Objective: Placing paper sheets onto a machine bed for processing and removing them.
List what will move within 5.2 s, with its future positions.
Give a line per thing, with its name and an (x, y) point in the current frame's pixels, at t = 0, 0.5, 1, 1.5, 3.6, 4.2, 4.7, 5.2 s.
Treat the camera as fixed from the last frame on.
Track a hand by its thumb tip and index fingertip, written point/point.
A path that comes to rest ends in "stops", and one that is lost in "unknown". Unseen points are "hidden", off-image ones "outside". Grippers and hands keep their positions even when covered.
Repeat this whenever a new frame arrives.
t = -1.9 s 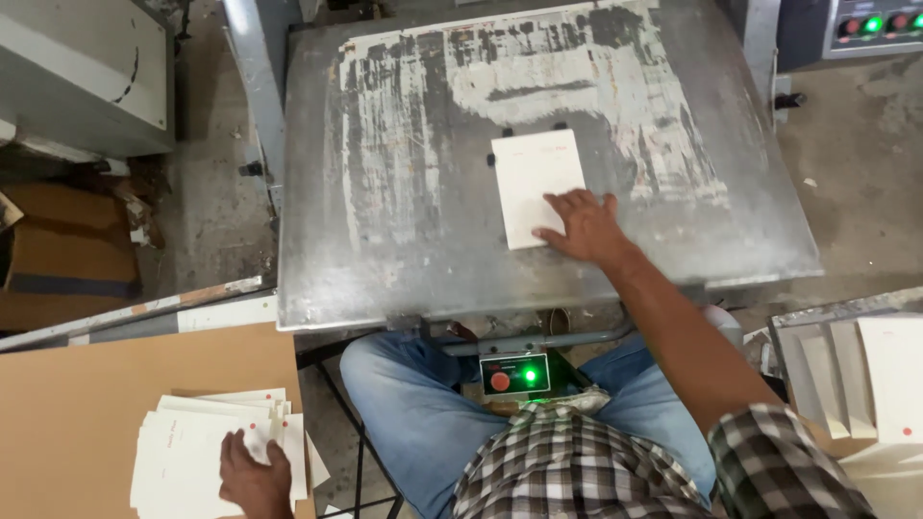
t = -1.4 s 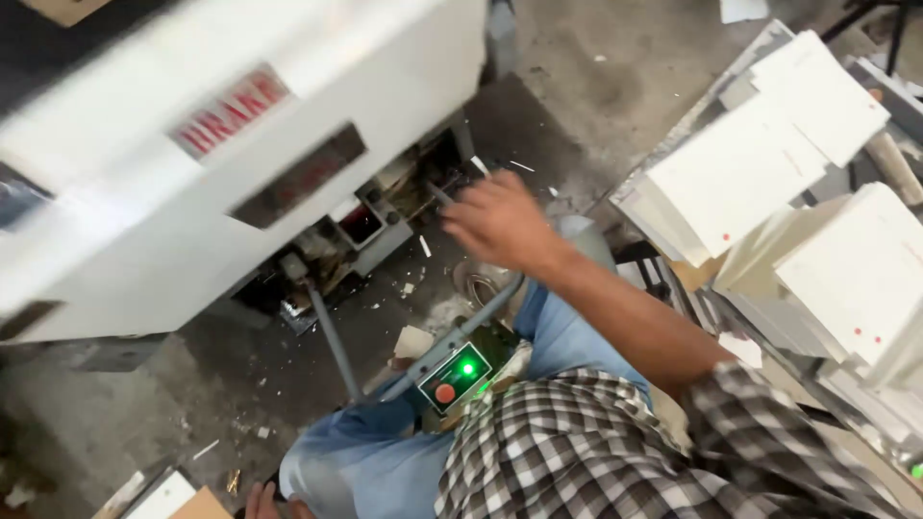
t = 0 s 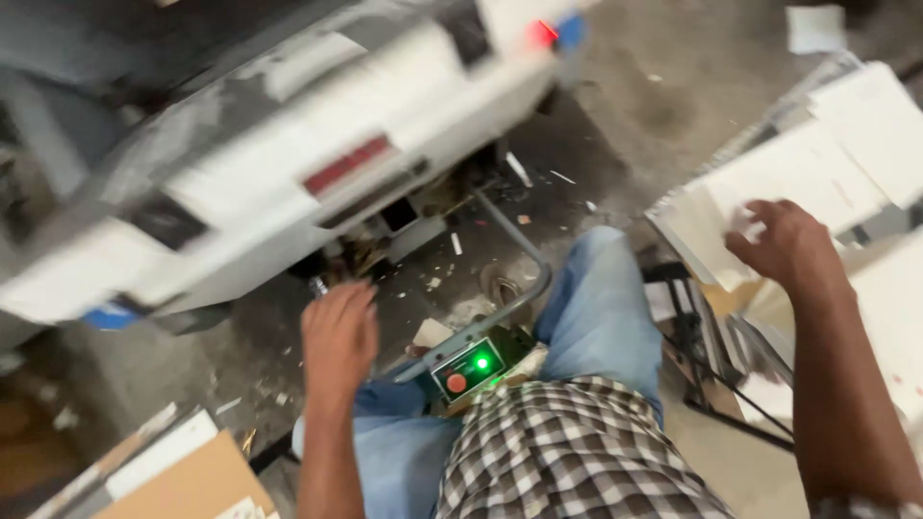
white printed paper sheet: (310, 65) (398, 215) (324, 244) outside hidden hidden outside outside
white printed paper sheet: (793, 187) (767, 209) (477, 191) (415, 214) hidden hidden (373, 135) (406, 202)
white printed paper sheet: hidden hidden (777, 205) (777, 205) (777, 205) (777, 205) (803, 186) (781, 93)
left hand: (369, 312)/(369, 293) (434, 265)/(419, 238) (330, 288)/(336, 258) outside unknown
right hand: (729, 238)/(748, 210) (782, 223)/(775, 221) (541, 234)/(516, 212) (463, 248)/(439, 236) (671, 220)/(691, 189) (726, 237)/(748, 196) (760, 236)/(763, 215) (810, 181)/(797, 175)

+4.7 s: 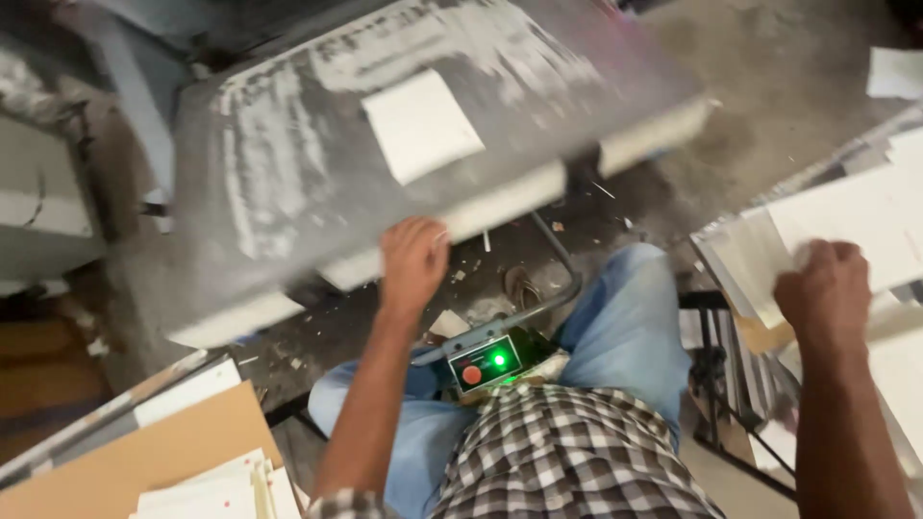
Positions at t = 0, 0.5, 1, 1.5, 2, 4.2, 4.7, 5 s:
white printed paper sheet: (423, 125) (441, 195) (151, 354) outside outside hidden outside outside
white printed paper sheet: (851, 231) (841, 132) (488, 217) (457, 200) (463, 203) hidden (446, 179) (458, 199)
white printed paper sheet: hidden (810, 256) (810, 256) (810, 256) (810, 256) (810, 256) (839, 224) (727, 215)
left hand: (446, 238)/(441, 231) (455, 245)/(459, 224) (169, 413)/(174, 393) outside outside (340, 377)/(334, 362) (481, 242)/(463, 214) (474, 253)/(475, 230)
right hand: (801, 277)/(806, 255) (862, 227)/(849, 219) (515, 268)/(492, 248) (486, 243)/(465, 228) (489, 257)/(468, 224) (777, 272)/(807, 238) (821, 268)/(822, 253) unknown

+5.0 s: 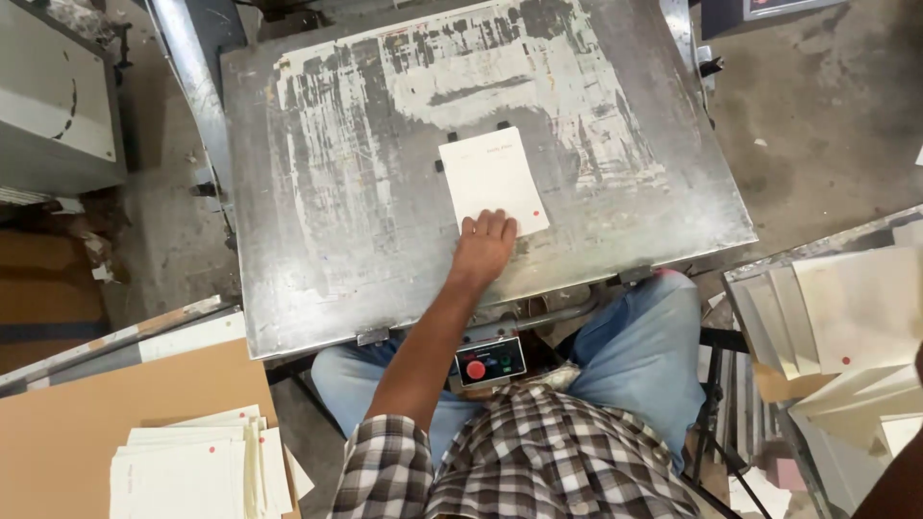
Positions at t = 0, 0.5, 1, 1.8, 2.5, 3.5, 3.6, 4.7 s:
white printed paper sheet: (493, 185) (411, 188) (177, 488) (179, 497) hidden hidden hidden (177, 475)
white printed paper sheet: (772, 252) (563, 195) (492, 185) (490, 189) (482, 12) hidden hidden (494, 172)
white printed paper sheet: (862, 307) (862, 307) (862, 307) (862, 307) (862, 307) (862, 307) (862, 307) (921, 216)
left hand: (503, 242)/(508, 219) (399, 233)/(416, 203) (200, 489)/(198, 491) (249, 491)/(213, 486) (307, 376)/(294, 362) (356, 365)/(354, 351) (360, 361)/(358, 345) (494, 216)/(502, 198)

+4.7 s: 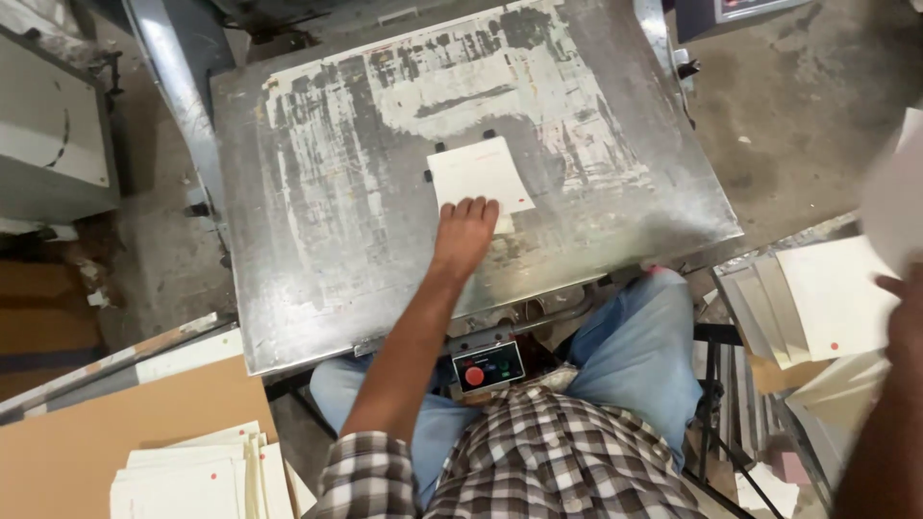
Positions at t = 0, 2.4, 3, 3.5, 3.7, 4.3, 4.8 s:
white printed paper sheet: (479, 179) hidden hidden hidden hidden (190, 491) (190, 491)
white printed paper sheet: (894, 202) (466, 33) hidden hidden hidden (480, 179) (464, 186)
white printed paper sheet: (839, 296) (839, 296) (839, 296) (839, 296) (839, 296) (856, 277) (703, 129)
right hand: (882, 253)/(869, 253) (528, 177)/(531, 148) (778, 305)/(823, 289) (791, 309)/(828, 278) (789, 308)/(825, 280) (904, 307)/(900, 301) (732, 223)/(727, 204)

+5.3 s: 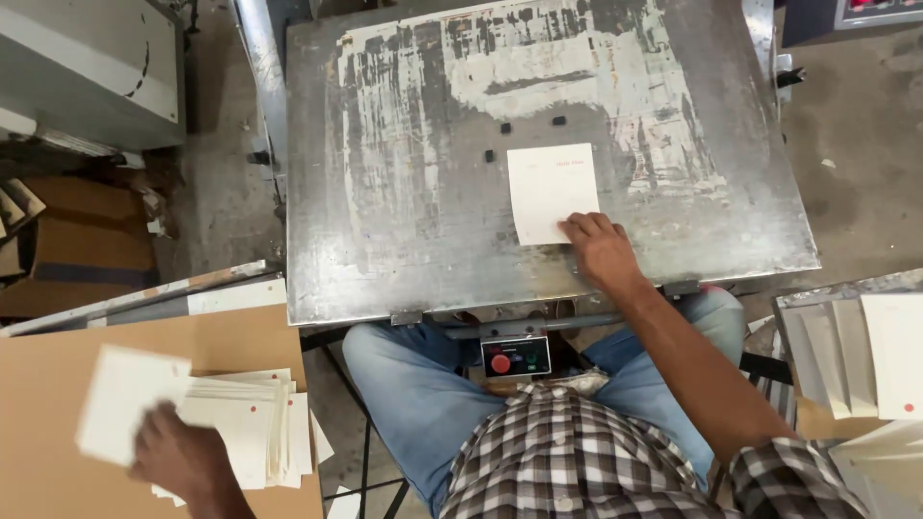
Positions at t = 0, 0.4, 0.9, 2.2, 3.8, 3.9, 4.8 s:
white printed paper sheet: (134, 404) (203, 456) (205, 456) hidden (209, 447) (209, 447) hidden
white printed paper sheet: (554, 193) (537, 180) (540, 188) hidden (540, 176) (539, 169) (206, 452)
white printed paper sheet: (897, 356) (897, 356) (897, 356) (897, 356) hidden outside (536, 182)
left hand: (186, 424)/(182, 414) (256, 459)/(241, 440) (263, 454)/(238, 438) (379, 347)/(374, 332) (542, 234)/(547, 223) (534, 215)/(539, 204) (249, 442)/(251, 442)
right hand: (579, 249)/(565, 226) (570, 230)/(554, 212) (552, 247)/(551, 207) (834, 339)/(899, 326) unknown

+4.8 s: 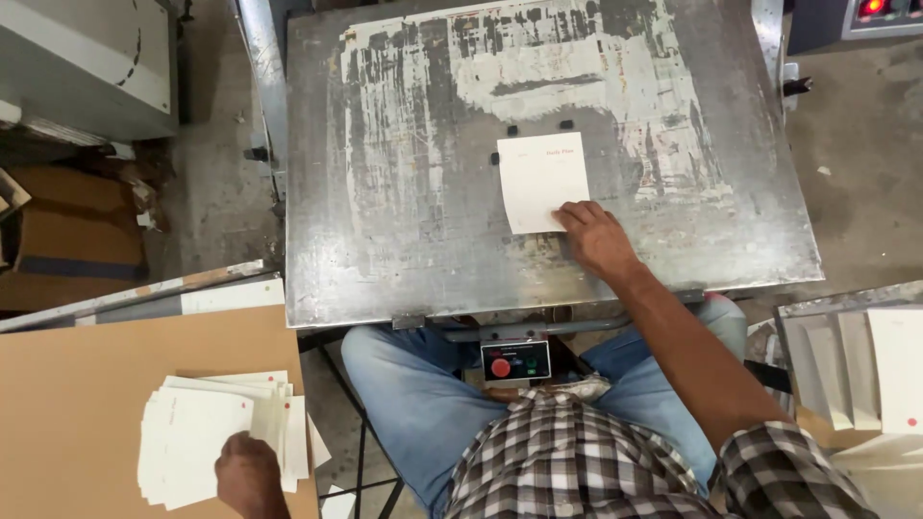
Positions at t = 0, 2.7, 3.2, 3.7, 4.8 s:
white printed paper sheet: (202, 450) hidden (231, 439) (231, 439) hidden
white printed paper sheet: (544, 182) hidden (562, 121) (551, 153) (199, 439)
white printed paper sheet: (898, 369) (898, 369) outside hidden (552, 180)
left hand: (246, 440)/(249, 440) (351, 353)/(349, 339) (573, 204)/(563, 170) (543, 194)/(548, 184) (242, 437)/(244, 437)
right hand: (576, 234)/(559, 213) (864, 359)/(897, 339) outside unknown

